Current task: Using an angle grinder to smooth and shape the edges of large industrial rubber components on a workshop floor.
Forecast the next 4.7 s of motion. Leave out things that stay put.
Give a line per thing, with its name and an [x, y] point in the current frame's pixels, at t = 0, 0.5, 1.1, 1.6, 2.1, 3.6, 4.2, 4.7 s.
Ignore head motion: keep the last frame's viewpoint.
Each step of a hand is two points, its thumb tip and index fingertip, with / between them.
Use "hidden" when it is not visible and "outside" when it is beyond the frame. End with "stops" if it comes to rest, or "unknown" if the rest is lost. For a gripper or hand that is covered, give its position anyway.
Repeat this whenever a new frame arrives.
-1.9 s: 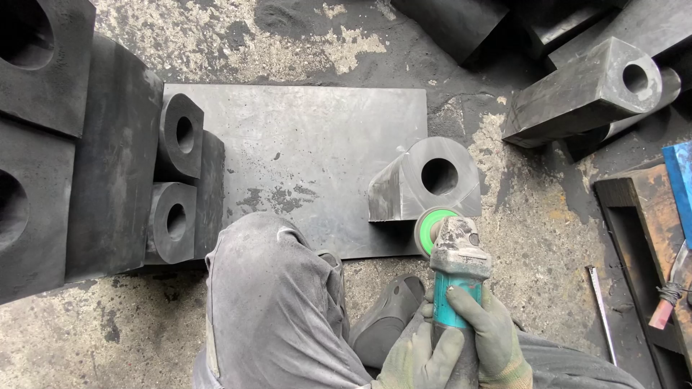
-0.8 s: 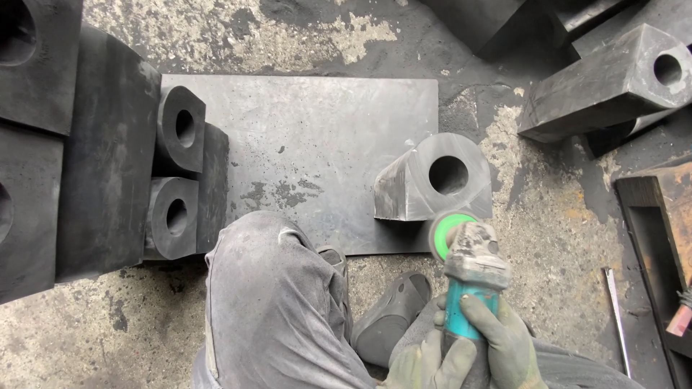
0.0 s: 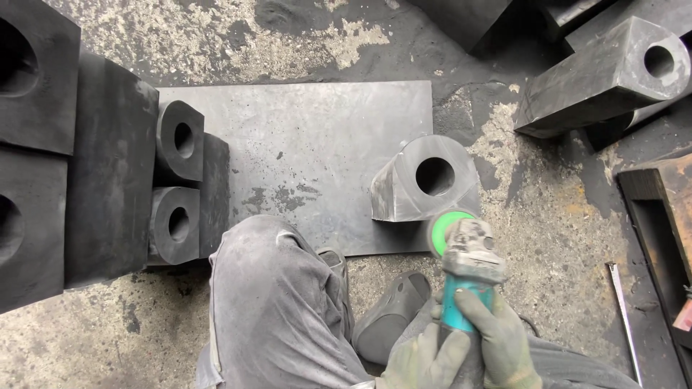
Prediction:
teal angle grinder with green disc: [469, 281] [548, 285] [500, 292] [486, 302] [481, 304] [479, 281] [446, 294] [435, 301]
D-shaped rubber block with bore: [425, 183] [425, 183] [436, 182] [427, 193] [424, 195] [421, 207] stops
left hand: [456, 357]/[460, 335] [533, 378]/[491, 336] [448, 168]/[450, 120] [425, 162]/[426, 147] [428, 172]/[441, 152] [423, 172]/[425, 161] [426, 164]/[428, 158] [424, 163]/[426, 158]
right hand: [469, 292]/[453, 290] [549, 296]/[527, 279] [473, 312]/[503, 289] [462, 324]/[494, 298] [459, 332]/[487, 307] [453, 306]/[483, 287] [434, 317]/[456, 287] [422, 323]/[446, 285]

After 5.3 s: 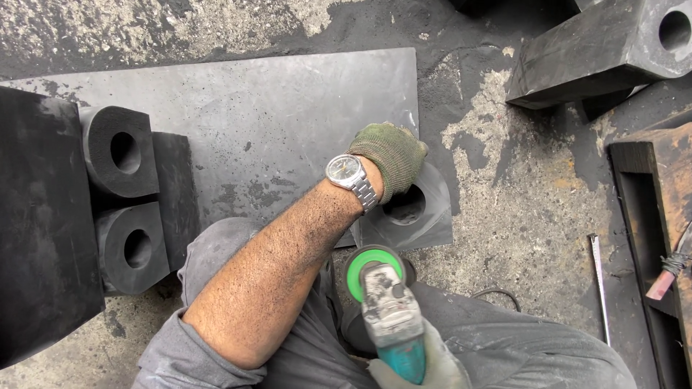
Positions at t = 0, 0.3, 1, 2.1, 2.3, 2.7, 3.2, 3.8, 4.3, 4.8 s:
teal angle grinder with green disc: [395, 326] [423, 323] [406, 331] [469, 314] [442, 321] [524, 308] [530, 328] [465, 323] [448, 297] [447, 285]
D-shaped rubber block with bore: [403, 209] [403, 211] [405, 211] [403, 212] [403, 213] [403, 215] [414, 231] [384, 244] stops
left hand: [403, 168]/[408, 156] [406, 168]/[410, 157] [408, 168]/[411, 158] [405, 168]/[410, 161] [405, 165]/[411, 160] [410, 188]/[427, 164] [405, 219]/[374, 202] outside/[413, 380] [447, 360]/[443, 334] [448, 349]/[446, 326]
right hand: [377, 369]/[411, 308] [400, 350]/[436, 310] [381, 370]/[415, 313] [435, 345]/[465, 307] [424, 347]/[453, 305] [491, 331]/[514, 315] [492, 370]/[511, 337] [438, 354]/[476, 310] [417, 332]/[451, 293] [416, 320]/[445, 282]

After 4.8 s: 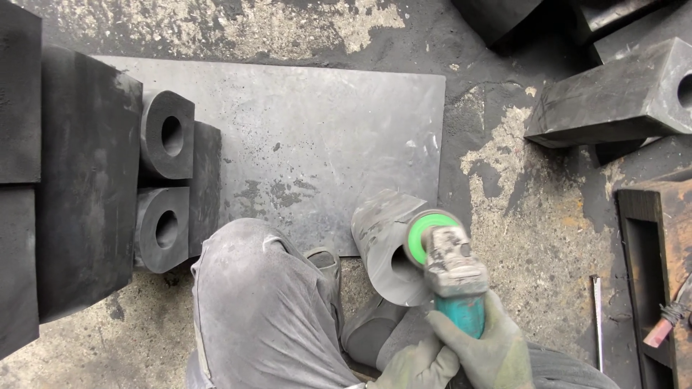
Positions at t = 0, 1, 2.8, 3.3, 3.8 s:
teal angle grinder with green disc: [455, 286] [445, 284] [433, 291] [439, 301] [459, 287]
left hand: [452, 348]/[447, 329] [459, 331]/[456, 332] unknown
right hand: [428, 315]/[454, 283] [428, 313]/[456, 276] [421, 324]/[447, 277] [427, 349]/[445, 288] [438, 324]/[464, 288]

